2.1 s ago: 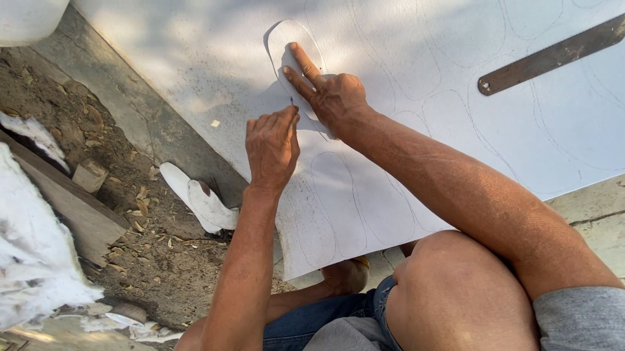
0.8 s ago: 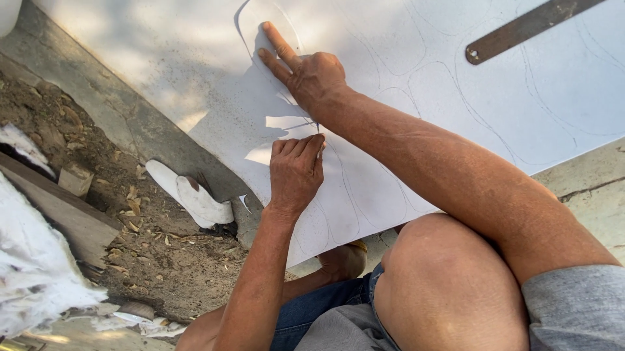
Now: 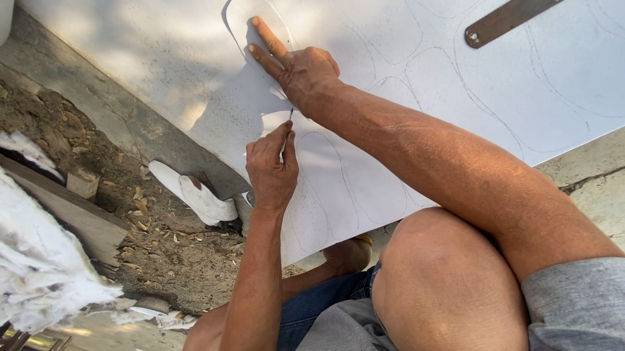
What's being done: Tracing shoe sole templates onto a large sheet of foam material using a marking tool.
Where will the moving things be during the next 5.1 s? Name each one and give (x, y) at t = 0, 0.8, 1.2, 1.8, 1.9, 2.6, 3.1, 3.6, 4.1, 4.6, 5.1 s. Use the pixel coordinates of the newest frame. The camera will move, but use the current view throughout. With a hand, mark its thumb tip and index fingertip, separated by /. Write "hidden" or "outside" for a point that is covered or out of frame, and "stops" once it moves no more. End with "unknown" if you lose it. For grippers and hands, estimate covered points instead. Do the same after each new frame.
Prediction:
thin blue-tipped pen: (290, 118) (307, 127) (328, 140) (320, 136) (320, 136) (311, 131) (306, 130) (307, 130) (313, 135) (318, 139) (324, 143)
left hand: (291, 135)/(291, 124) (310, 144)/(312, 135) (322, 139)/(326, 132) (321, 136)/(328, 130) (322, 135)/(328, 128) (305, 144)/(310, 137) (300, 141)/(303, 133) (305, 143)/(304, 134) (322, 135)/(329, 126) (328, 140)/(335, 131) (324, 150)/(327, 140)
right hand: (326, 74)/(253, 45) (313, 70)/(251, 46) (314, 68)/(252, 46) (312, 69)/(253, 48) (313, 69)/(253, 48) (311, 70)/(252, 47) (314, 67)/(251, 46) (317, 69)/(253, 47) (312, 64)/(252, 45) (305, 67)/(251, 47) (306, 69)/(252, 43)

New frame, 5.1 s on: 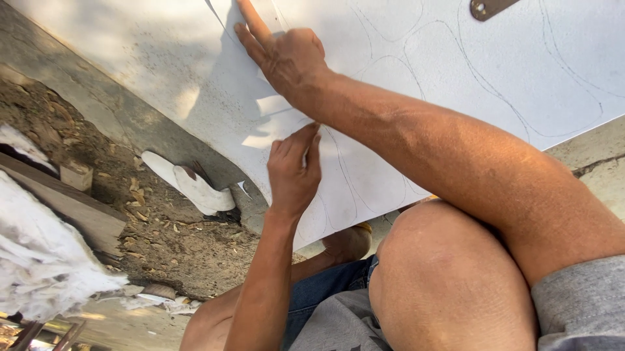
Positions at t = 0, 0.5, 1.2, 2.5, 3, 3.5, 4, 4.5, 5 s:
white shoe sole template: (262, 32) (267, 51) (265, 49) (259, 43) (260, 43) (260, 39) (264, 29) stops
thin blue-tipped pen: (316, 131) (275, 93) (306, 79) (280, 38) (286, 45) outside outside outside outside
left hand: (317, 138)/(320, 127) (276, 94)/(279, 81) (306, 83)/(306, 79) (285, 64)/(285, 54) (284, 61)/(286, 52) (253, 5)/outside outside outside outside
right hand: (297, 50)/(237, 23) (309, 113)/(292, 88) (310, 115)/(298, 95) (308, 119)/(305, 112) (309, 117)/(311, 117) (297, 89)/(274, 63) (295, 76)/(247, 33) (294, 72)/(237, 28) (300, 70)/(241, 34)

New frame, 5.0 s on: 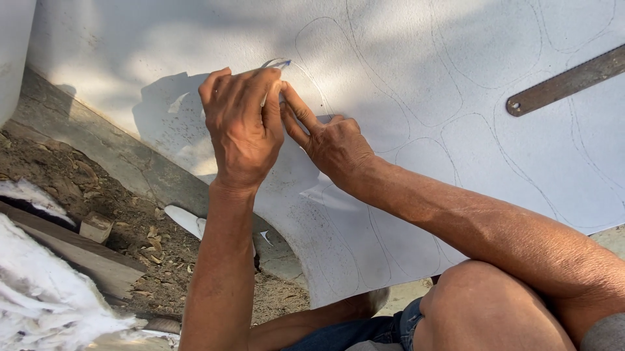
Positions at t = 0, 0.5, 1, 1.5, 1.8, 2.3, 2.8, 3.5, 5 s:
white shoe sole template: (308, 107) (307, 110) (308, 109) (309, 115) (298, 113) (411, 202) (307, 187) (277, 155) (275, 144)
thin blue-tipped pen: (275, 66) (257, 73) (251, 102) (300, 179) hidden hidden hidden hidden (285, 190)
left hand: (278, 82)/(280, 72) (250, 89)/(254, 81) (250, 111)/(253, 99) (297, 183)/(299, 182) (343, 233)/(343, 209) (354, 234)/(355, 206) (358, 236)/(354, 214) (315, 225)/(315, 208) (299, 183)/(298, 187)
right hand: (339, 144)/(285, 112) (339, 128)/(283, 108) (331, 126)/(284, 107) (342, 139)/(286, 111) (313, 105)/(252, 86) (432, 197)/(444, 178) (332, 187)/(331, 169) (318, 191)/(309, 190) (329, 164)/(303, 157)

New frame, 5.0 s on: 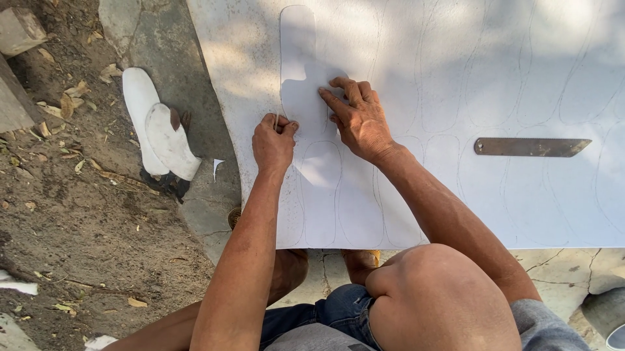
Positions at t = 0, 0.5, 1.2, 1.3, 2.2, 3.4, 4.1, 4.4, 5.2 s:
white shoe sole template: (302, 71) (302, 71) (302, 71) (303, 72) (304, 73) (296, 85) (297, 89) (297, 88) (303, 87)
left hand: (293, 123)/(290, 126) (294, 124)/(290, 127) (293, 125)/(282, 109) (293, 125)/(283, 109) (295, 125)/(285, 110) (289, 130)/(279, 113) (290, 129)/(278, 112) (290, 129)/(275, 103) (294, 129)/(280, 99)
right hand: (335, 117)/(322, 94) (334, 117)/(323, 96) (334, 119)/(330, 114) (334, 119)/(330, 115) (335, 120)/(329, 116) (350, 131)/(340, 114) (301, 150)/(319, 109) (301, 145)/(319, 108) (309, 143)/(326, 106)

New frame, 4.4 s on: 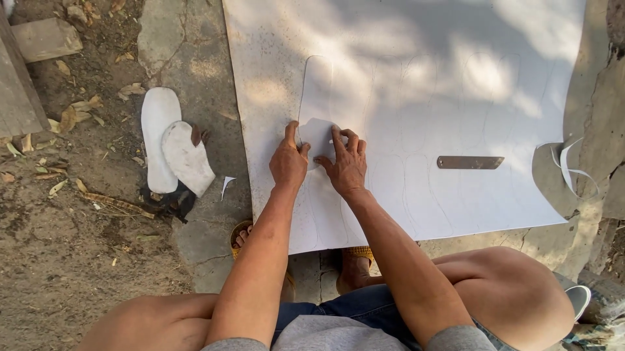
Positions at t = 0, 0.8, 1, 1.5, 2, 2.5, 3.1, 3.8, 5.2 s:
white shoe sole template: (316, 112) (319, 112) (318, 111) (317, 113) (316, 112) (318, 111) (315, 111) (316, 111) (301, 104)
thin blue-tipped pen: hidden hidden hidden hidden hidden hidden hidden (312, 111) (338, 143)
left hand: (308, 145)/(296, 123) (308, 147)/(298, 122) (308, 146)/(299, 121) (308, 145)/(299, 122) (309, 145)/(299, 121) (306, 148)/(299, 122) (305, 149)/(298, 122) (307, 108)/(312, 115) (348, 142)/(338, 143)
right hand: (317, 159)/(333, 129) (322, 158)/(338, 127) (321, 174)/(329, 149) (323, 179)/(321, 159) (322, 184)/(316, 158) (328, 166)/(334, 137) (330, 158)/(329, 134) (315, 180)/(314, 149) (299, 187)/(295, 192)

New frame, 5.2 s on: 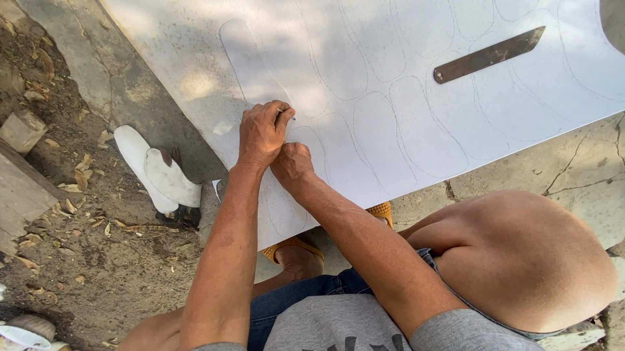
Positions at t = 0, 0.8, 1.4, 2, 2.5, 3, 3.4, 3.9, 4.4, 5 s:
white shoe sole template: (255, 78) (254, 76) (253, 73) (253, 72) (253, 69) (252, 68) (258, 75) (252, 66) (251, 63) (259, 74)
thin blue-tipped pen: (285, 114) (283, 121) (287, 116) (273, 91) (273, 88) (260, 78) (248, 51) (254, 66) (256, 67) (248, 51)
left hand: (293, 109)/(287, 113) (294, 120)/(289, 120) (296, 119)/(291, 120) (276, 90)/(274, 90) (275, 84)/(274, 86) (269, 76)/(269, 76) (251, 48)/(256, 47) (264, 66)/(265, 65) (266, 65)/(266, 66) (253, 50)/(257, 50)
right hand: (290, 164)/(286, 170) (288, 163)/(287, 166) (288, 162)/(286, 164) (280, 143)/(277, 128) (282, 141)/(277, 122) (273, 128)/(268, 118) (269, 115)/(257, 93) (270, 120)/(264, 109) (269, 120)/(264, 114) (270, 115)/(261, 105)

